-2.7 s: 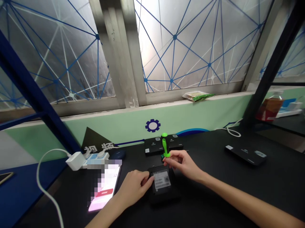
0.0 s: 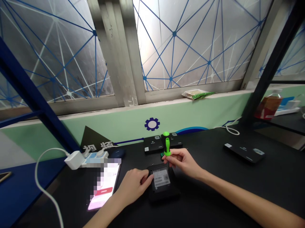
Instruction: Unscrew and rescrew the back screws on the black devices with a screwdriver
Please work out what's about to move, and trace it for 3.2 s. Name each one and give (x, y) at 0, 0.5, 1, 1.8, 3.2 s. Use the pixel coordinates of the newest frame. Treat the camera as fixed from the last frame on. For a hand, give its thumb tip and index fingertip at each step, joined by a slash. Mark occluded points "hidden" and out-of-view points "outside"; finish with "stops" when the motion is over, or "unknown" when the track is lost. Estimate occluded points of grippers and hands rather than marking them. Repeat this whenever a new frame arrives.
green and black screwdriver: (168, 150) (176, 146) (181, 156) (183, 156) (182, 171)
left hand: (152, 175)/(141, 184) (153, 177)/(142, 185) (153, 178)/(148, 174) (154, 177)/(147, 167) (152, 173)/(154, 171)
right hand: (166, 158)/(163, 161) (169, 152)/(168, 156) (167, 155)/(168, 164) (169, 151)/(170, 163) (171, 160)/(171, 156)

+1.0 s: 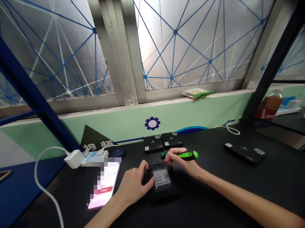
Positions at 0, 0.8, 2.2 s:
green and black screwdriver: (182, 156) (184, 155) (182, 171)
left hand: (153, 177)/(149, 173) (154, 176)/(147, 166) (152, 172)/(154, 170)
right hand: (167, 154)/(168, 163) (170, 150)/(170, 163) (171, 159)/(171, 155)

